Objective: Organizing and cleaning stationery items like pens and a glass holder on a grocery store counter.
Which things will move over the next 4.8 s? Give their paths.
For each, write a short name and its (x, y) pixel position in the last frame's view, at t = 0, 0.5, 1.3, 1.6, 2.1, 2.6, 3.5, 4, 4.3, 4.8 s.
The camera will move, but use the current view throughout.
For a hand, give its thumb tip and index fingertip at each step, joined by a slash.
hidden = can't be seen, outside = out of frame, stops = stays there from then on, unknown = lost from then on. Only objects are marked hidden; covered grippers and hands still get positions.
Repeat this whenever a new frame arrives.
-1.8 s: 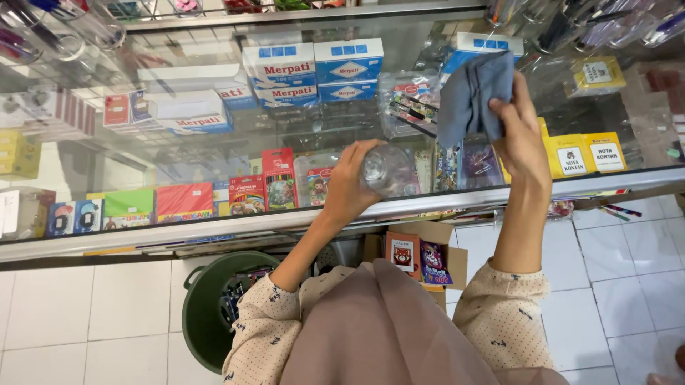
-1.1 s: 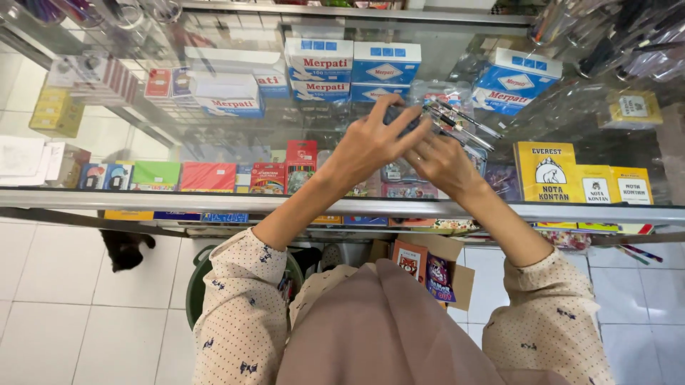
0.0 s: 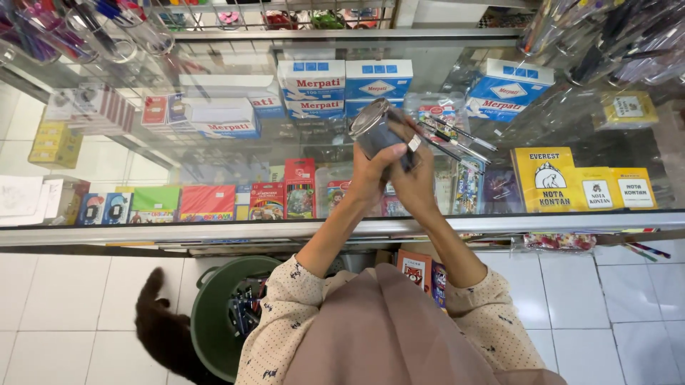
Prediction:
clear glass pen holder: (383, 134) (366, 143) (388, 179) (396, 192) (384, 167) (366, 157) (389, 155) (389, 158) (391, 160) (392, 163)
blue-grey cleaning cloth: (385, 139) (375, 152) (388, 147) (396, 147) (480, 155) (540, 150) stops
bunch of black pens with clear caps: (454, 137) (454, 137) (454, 137) (454, 137) (454, 137) (454, 137) (440, 124) (430, 117) (469, 95) (436, 114)
left hand: (399, 148)/(394, 118) (372, 158)/(390, 117) (400, 198)/(384, 148) (429, 202)/(418, 163) (398, 180)/(408, 156) (349, 136)/(380, 146) (400, 181)/(375, 138) (400, 181)/(373, 141) (402, 183)/(375, 144) (402, 188)/(376, 145)
right hand: (388, 149)/(387, 127) (397, 158)/(380, 140) (384, 193)/(383, 155) (417, 183)/(403, 152) (567, 138)/(506, 150) (434, 165)/(444, 121) (434, 146)/(461, 101) (443, 140)/(442, 129) (459, 101)/(453, 88) (434, 108)/(428, 101)

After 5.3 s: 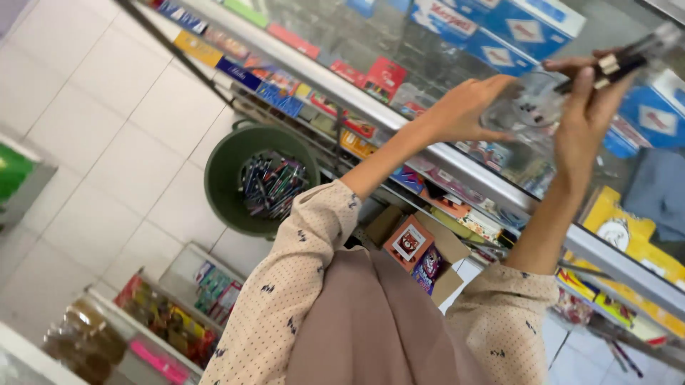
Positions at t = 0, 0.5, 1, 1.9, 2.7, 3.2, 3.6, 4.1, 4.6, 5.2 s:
clear glass pen holder: (524, 109) (563, 119) (546, 133) hidden hidden hidden hidden hidden hidden hidden
bunch of black pens with clear caps: (608, 71) (560, 106) (552, 133) hidden hidden hidden hidden hidden hidden hidden
bunch of grey clear-capped pens: hidden hidden hidden hidden hidden hidden (254, 177) (242, 167) (253, 179) (272, 171)
single grey clear-capped pen: hidden hidden hidden hidden hidden hidden hidden hidden (312, 160) (265, 186)
left hand: (513, 141)/(516, 79) (557, 154)/(567, 83) (497, 170)/(504, 119) (229, 142)/(228, 132) (279, 203)/(272, 184) (254, 184)/(252, 180) (255, 178)/(257, 176) (240, 168)/(254, 173) (253, 167)/(267, 168) (272, 166)/(284, 170)
right hand: (586, 69)/(596, 58) (599, 102)/(578, 91) unknown

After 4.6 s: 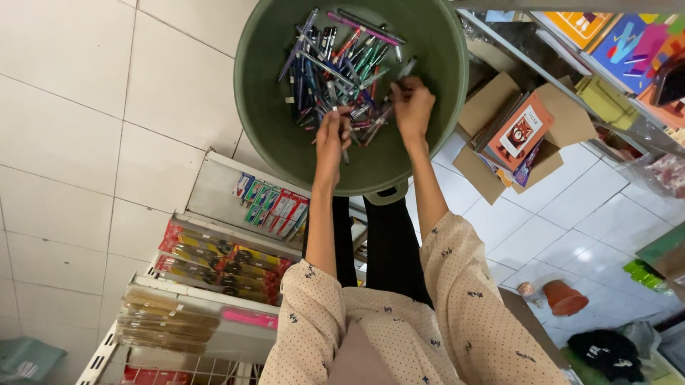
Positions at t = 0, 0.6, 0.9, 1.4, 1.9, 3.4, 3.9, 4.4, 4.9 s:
bunch of grey clear-capped pens: (336, 128) (364, 113) (349, 111) (315, 132) (312, 121) (310, 121) (307, 121) (301, 114) (295, 116)
single grey clear-capped pen: (398, 81) (377, 143) (384, 133) hidden hidden hidden hidden hidden hidden
left hand: (335, 112)/(349, 109) (369, 108)/(375, 107) (353, 108)/(364, 116) (311, 110)/(322, 127) (308, 113)/(318, 107) (301, 110)/(311, 106) (292, 115)/(307, 101) (297, 108)/(304, 96) (295, 109)/(302, 104)
right hand: (390, 86)/(399, 85) (382, 149)/(376, 135) (386, 145)/(380, 133) (369, 117)/(368, 98) (376, 91)/(380, 82) (395, 116)/(396, 108) (399, 111)/(388, 97) (374, 156)/(364, 143) (394, 99)/(396, 87)

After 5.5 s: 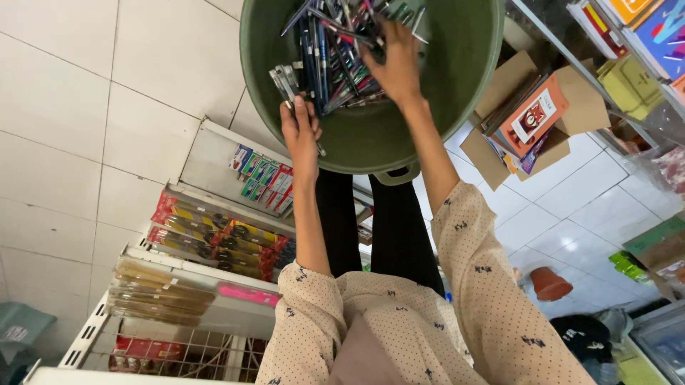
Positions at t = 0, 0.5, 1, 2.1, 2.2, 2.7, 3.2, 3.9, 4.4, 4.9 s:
bunch of grey clear-capped pens: (296, 107) (294, 107) (289, 109) (284, 110) (284, 109) (283, 109) (281, 110) (280, 113) stops
handful of assorted colored pens: hidden hidden hidden hidden hidden hidden hidden (355, 47) (369, 19) (362, 36)
left hand: (296, 99)/(306, 97) (295, 100)/(306, 95) (282, 100)/(299, 102) (279, 101)/(296, 102) (278, 101)/(296, 102) (278, 102)/(295, 103) (276, 101)/(293, 102) (275, 104)/(293, 105) (276, 107)/(294, 106) (278, 110)/(294, 107)
right hand: (362, 52)/(381, 21) (353, 122)/(349, 105) (376, 69)/(333, 30) (394, 101)/(380, 87) (394, 101)/(380, 87) (392, 87)/(377, 70) (386, 21)/outside (369, 62)/(364, 39) (375, 33)/(381, 2) (380, 22)/(387, 7)

